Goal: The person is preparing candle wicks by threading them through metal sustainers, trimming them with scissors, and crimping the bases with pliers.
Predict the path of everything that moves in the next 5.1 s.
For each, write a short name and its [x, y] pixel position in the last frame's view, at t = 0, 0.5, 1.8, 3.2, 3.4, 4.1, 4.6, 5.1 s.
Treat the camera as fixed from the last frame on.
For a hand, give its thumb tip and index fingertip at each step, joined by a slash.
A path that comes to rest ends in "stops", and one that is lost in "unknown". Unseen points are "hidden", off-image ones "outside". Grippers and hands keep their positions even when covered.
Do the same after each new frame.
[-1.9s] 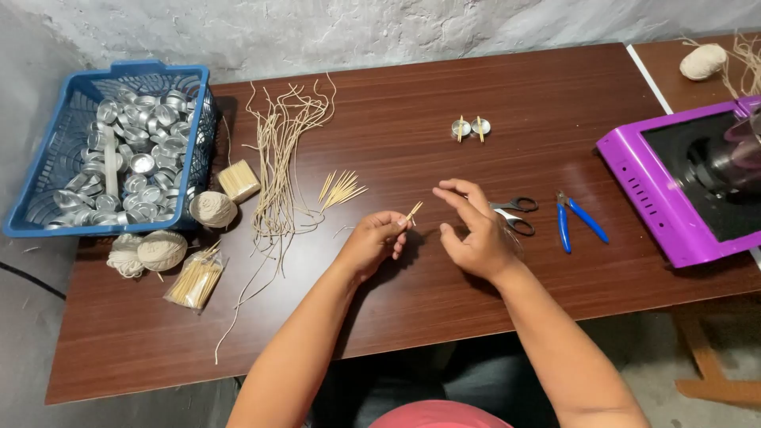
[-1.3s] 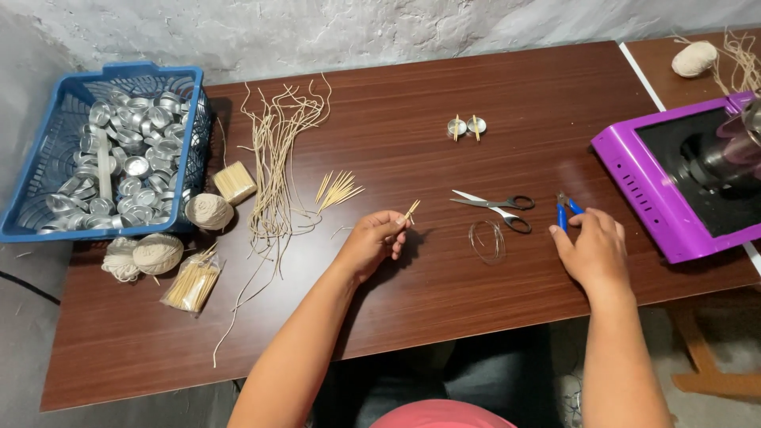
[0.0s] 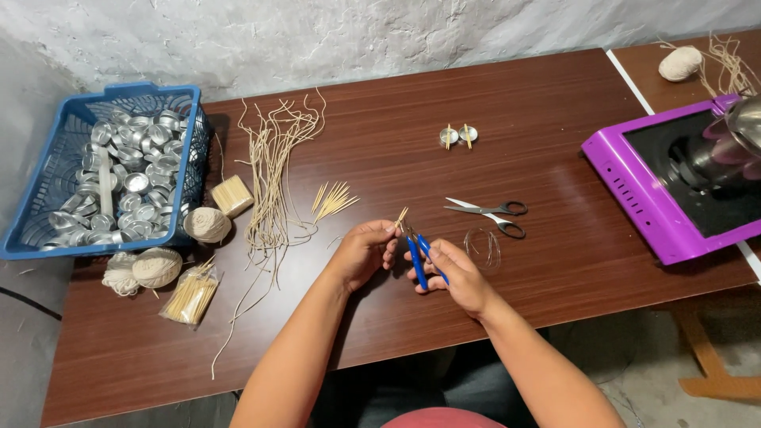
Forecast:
blue-handled cutting pliers: [422, 256] [422, 255] [419, 258] [543, 198] [554, 210] [546, 213] stops
left hand: [394, 227]/[400, 232] [396, 229]/[401, 234] [396, 230]/[401, 235] [394, 223]/[398, 219] [393, 219]/[398, 219] [397, 226]/[397, 221] [405, 232]/[404, 228] [410, 241]/[408, 236]
right hand: [431, 247]/[427, 262] [431, 248]/[428, 261] [430, 252]/[427, 272] [529, 209]/[537, 214] [540, 222]/[556, 221] [399, 231]/[398, 217] [407, 226]/[406, 223] [421, 216]/[417, 212]

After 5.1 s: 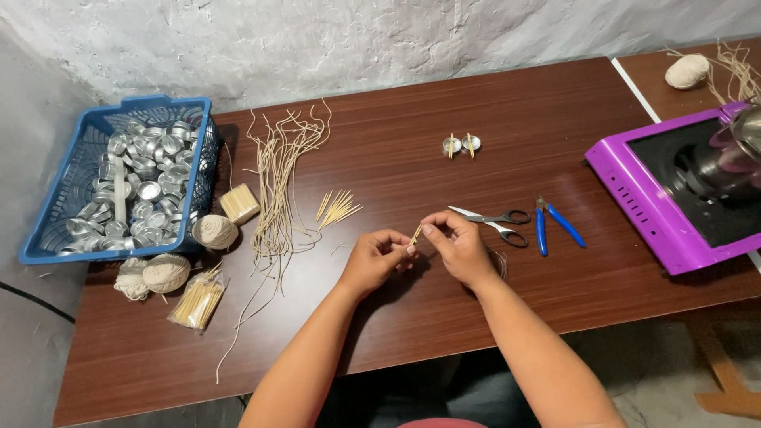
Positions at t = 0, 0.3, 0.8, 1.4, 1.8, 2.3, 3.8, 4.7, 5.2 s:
toothpick wick holder with wick: [416, 234] [418, 238] [417, 241] [418, 242] [420, 240] [425, 230] [436, 225] [409, 249] [416, 244]
aluminium tealight cup: hidden hidden hidden hidden hidden hidden [377, 226] [415, 249] [415, 248]
left hand: [413, 250]/[412, 244] [416, 251]/[415, 247] [415, 251]/[416, 250] [414, 253]/[416, 249] [416, 251]/[418, 252] [392, 225]/[389, 230] [391, 237]/[386, 206] [409, 270]/[401, 219] [419, 263]/[411, 221]
right hand: [424, 226]/[421, 221] [422, 230]/[421, 230] [417, 236]/[417, 238] [420, 232]/[420, 234] [423, 228]/[423, 232] [439, 216]/[436, 219] [452, 211]/[449, 213] [419, 236]/[416, 237] [429, 237]/[425, 237]

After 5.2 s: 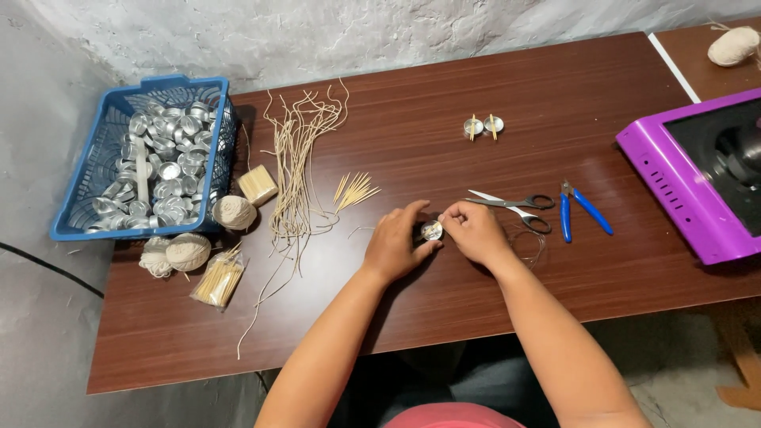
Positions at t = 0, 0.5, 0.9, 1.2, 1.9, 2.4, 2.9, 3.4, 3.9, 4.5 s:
toothpick wick holder with wick: [433, 227] [426, 232] [424, 234] [425, 235] [426, 232] [428, 230] [430, 227] [424, 190] [447, 132] [455, 130]
aluminium tealight cup: [432, 231] [431, 232] [432, 231] [433, 232] [432, 229] [433, 228] [429, 229] [423, 194] [450, 133] [456, 131]
left hand: [436, 246]/[429, 203] [429, 249]/[424, 217] [421, 251]/[416, 230] [418, 246]/[415, 241] [419, 245]/[415, 240] [427, 253]/[415, 233] [435, 243]/[426, 203] [429, 203]/[414, 165] [455, 144]/[436, 113] [457, 149]/[441, 114]
right hand: [447, 220]/[443, 220] [445, 225]/[445, 226] [451, 237]/[442, 217] [439, 248]/[439, 217] [435, 246]/[439, 213] [435, 248]/[440, 209] [444, 243]/[439, 208] [445, 238]/[451, 221] [440, 240]/[451, 224] [438, 238]/[450, 223]

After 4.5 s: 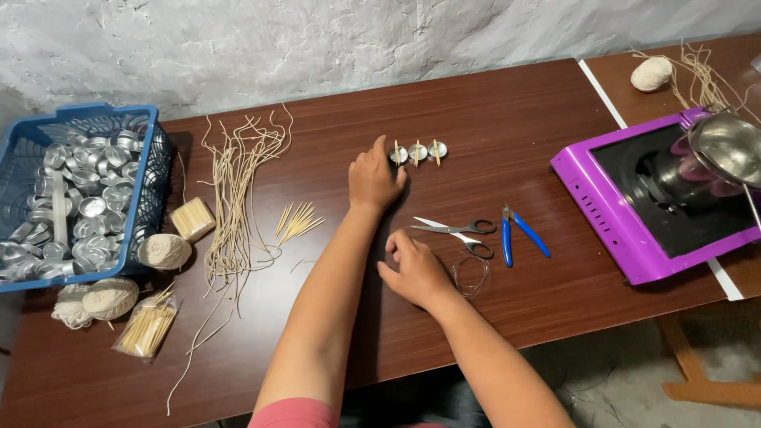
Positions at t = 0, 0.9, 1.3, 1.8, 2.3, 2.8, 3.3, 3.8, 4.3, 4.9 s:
left hand: [400, 172]/[382, 139] [406, 178]/[384, 125] [405, 177]/[380, 126] [404, 179]/[378, 130] [290, 226]/[286, 218] [296, 265]/[298, 263] [285, 226]/[283, 203] [308, 239]/[307, 223] [304, 226]/[306, 226] [297, 225]/[303, 229]

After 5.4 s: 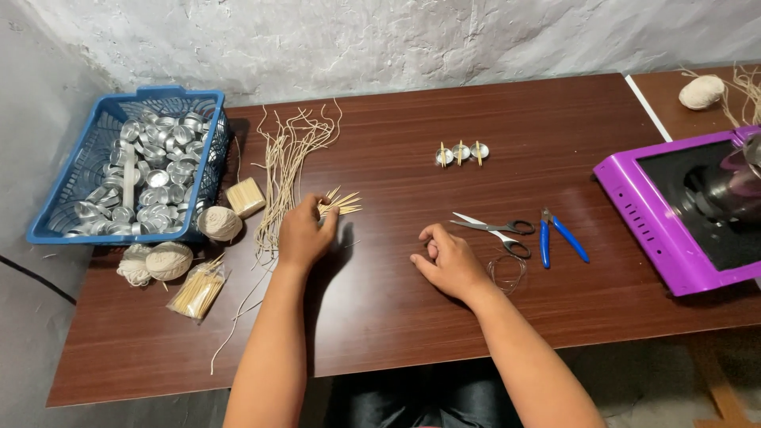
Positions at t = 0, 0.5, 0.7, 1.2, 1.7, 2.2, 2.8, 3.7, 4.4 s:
left hand: [336, 212]/[327, 206] [331, 217]/[328, 214] [328, 216]/[326, 220] [329, 216]/[323, 216] [328, 209]/[325, 209] [400, 240]/[414, 235] [410, 255]/[422, 222] [422, 253]/[427, 257] [411, 245]/[410, 257]
right hand: [418, 259]/[424, 240] [420, 259]/[424, 239] [419, 259]/[424, 239] [420, 259]/[424, 239] [419, 260]/[423, 239] [432, 229]/[423, 231] [412, 241]/[413, 238] [414, 239]/[415, 239] [403, 253]/[401, 243]

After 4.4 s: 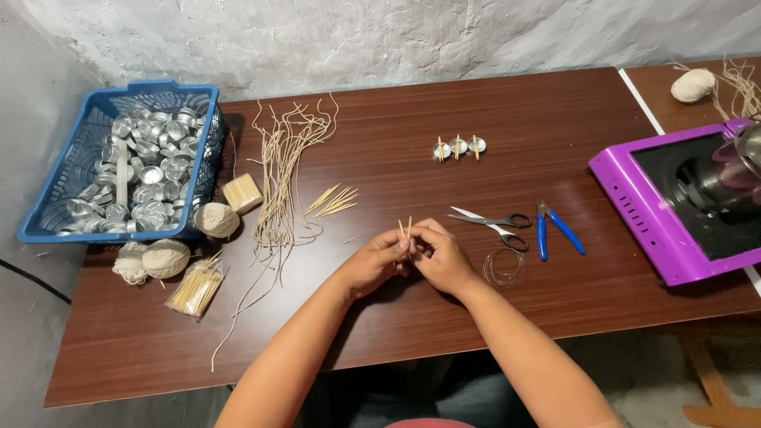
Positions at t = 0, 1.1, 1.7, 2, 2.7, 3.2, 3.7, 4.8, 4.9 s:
right hand: [403, 246]/[400, 237] [422, 229]/[421, 219] [412, 237]/[410, 236] [413, 236]/[410, 235] [411, 235]/[410, 237] [412, 237]/[412, 237] [416, 235]/[410, 228] [413, 236]/[412, 237] [413, 237]/[409, 236]

